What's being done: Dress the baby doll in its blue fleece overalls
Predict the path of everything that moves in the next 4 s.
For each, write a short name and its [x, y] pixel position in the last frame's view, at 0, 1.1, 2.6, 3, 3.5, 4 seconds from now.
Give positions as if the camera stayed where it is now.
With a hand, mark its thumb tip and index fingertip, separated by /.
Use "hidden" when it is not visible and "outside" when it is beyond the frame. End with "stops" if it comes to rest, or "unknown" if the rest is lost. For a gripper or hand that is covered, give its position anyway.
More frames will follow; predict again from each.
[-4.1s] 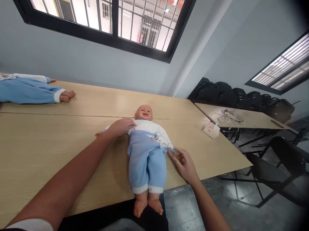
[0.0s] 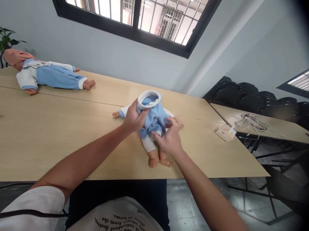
blue fleece overalls: [154, 119] [149, 149] [143, 148] [144, 143] [147, 142] [148, 141]
left hand: [148, 107]/[149, 99] [130, 168]/[137, 169] [139, 137]/[140, 136] [139, 125]/[139, 127] [142, 139]/[141, 139] [142, 136]/[146, 135]
right hand: [156, 129]/[165, 117] [178, 166]/[169, 162] [145, 133]/[143, 133] [147, 135]/[140, 125] [149, 130]/[145, 125] [146, 131]/[142, 122]

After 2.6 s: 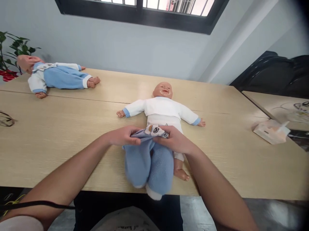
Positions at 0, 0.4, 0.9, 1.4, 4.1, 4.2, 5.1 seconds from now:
blue fleece overalls: [150, 157] [150, 150] [154, 149] [156, 148] hidden hidden [150, 143]
baby doll in white top: [163, 119] [163, 119] [163, 119] [163, 119] [167, 114] [167, 116] hidden
left hand: [144, 143]/[146, 140] [143, 128]/[145, 129] [147, 146]/[148, 143] [147, 143]/[153, 139] unknown
right hand: [151, 138]/[149, 137] [153, 142]/[145, 127] [156, 135]/[151, 127] [152, 136]/[148, 123] [153, 128]/[160, 112] [151, 130]/[159, 113] unknown

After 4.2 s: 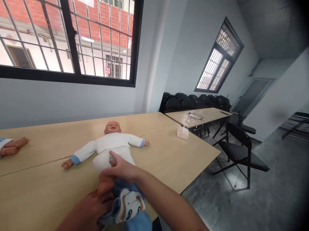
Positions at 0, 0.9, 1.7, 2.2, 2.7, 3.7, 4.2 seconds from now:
blue fleece overalls: hidden [105, 185] [101, 189] [92, 188] [117, 154] [118, 174] [119, 176]
baby doll in white top: [113, 151] hidden [116, 150] [115, 151] [114, 151] [118, 160] [116, 158]

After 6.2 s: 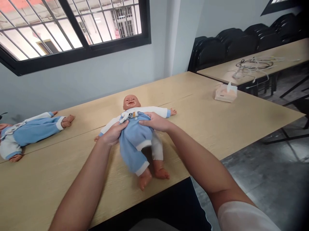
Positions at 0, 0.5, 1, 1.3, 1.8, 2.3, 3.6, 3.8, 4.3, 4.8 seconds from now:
blue fleece overalls: [135, 138] [134, 136] [136, 137] [137, 140] [137, 144] [137, 144] [138, 145] [135, 142] [141, 139] [143, 141]
baby doll in white top: [137, 128] [137, 128] [137, 128] [137, 128] [137, 128] [137, 128] [133, 123] [133, 122] [135, 123] [137, 122]
left hand: [129, 120]/[133, 119] [126, 118]/[134, 117] [131, 119]/[135, 117] [125, 111]/[138, 118] [138, 141]/[137, 126] [135, 131]/[134, 123] [130, 141]/[118, 132] [125, 138]/[119, 143] [130, 142]/[134, 137] [132, 141]/[133, 141]
right hand: [138, 122]/[135, 120] [141, 117]/[134, 117] [138, 130]/[136, 127] [138, 125]/[136, 125] [139, 127]/[143, 128] [151, 121]/[148, 120] [137, 125]/[137, 119] [137, 129]/[137, 121] [138, 124]/[143, 119] [140, 119]/[146, 117]

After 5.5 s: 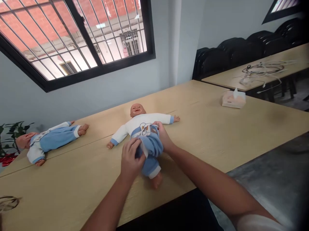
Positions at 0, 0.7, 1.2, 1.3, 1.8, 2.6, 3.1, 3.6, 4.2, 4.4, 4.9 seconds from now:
blue fleece overalls: [150, 148] [145, 144] [143, 148] [144, 147] [148, 138] [153, 137] [156, 142] [156, 141] [155, 139] [155, 144] [149, 150]
baby doll in white top: [144, 130] [142, 130] [142, 130] [142, 130] [143, 130] [145, 129] [144, 130] [142, 133] [141, 136] [141, 139] [143, 138]
left hand: [144, 148]/[142, 140] [143, 149]/[136, 134] [138, 146]/[134, 139] [139, 146]/[132, 137] [142, 150]/[134, 146] [162, 163]/[166, 156] [144, 142]/[142, 143] unknown
right hand: [149, 126]/[154, 125] [143, 132]/[148, 131] [140, 136]/[144, 135] [144, 131]/[142, 133] [157, 119]/[156, 119] [173, 156]/[173, 141] [167, 182]/[165, 173] [176, 159]/[174, 155] [193, 169]/[192, 164] [175, 195]/[176, 184] [144, 208]/[147, 203]

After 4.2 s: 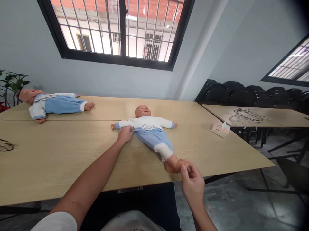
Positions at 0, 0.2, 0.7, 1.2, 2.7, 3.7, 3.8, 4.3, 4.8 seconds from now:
blue fleece overalls: [153, 137] [151, 141] [148, 143] hidden [132, 145] [134, 148] stops
baby doll in white top: [147, 130] [148, 131] [148, 132] [146, 132] hidden [139, 138] [139, 137] [141, 137] [144, 138]
left hand: [135, 132]/[134, 131] [135, 133]/[134, 129] [142, 158]/[134, 144] [131, 160]/[129, 149] unknown
right hand: [180, 163]/[179, 161] [163, 177]/[165, 170] [136, 181]/[140, 178] unknown

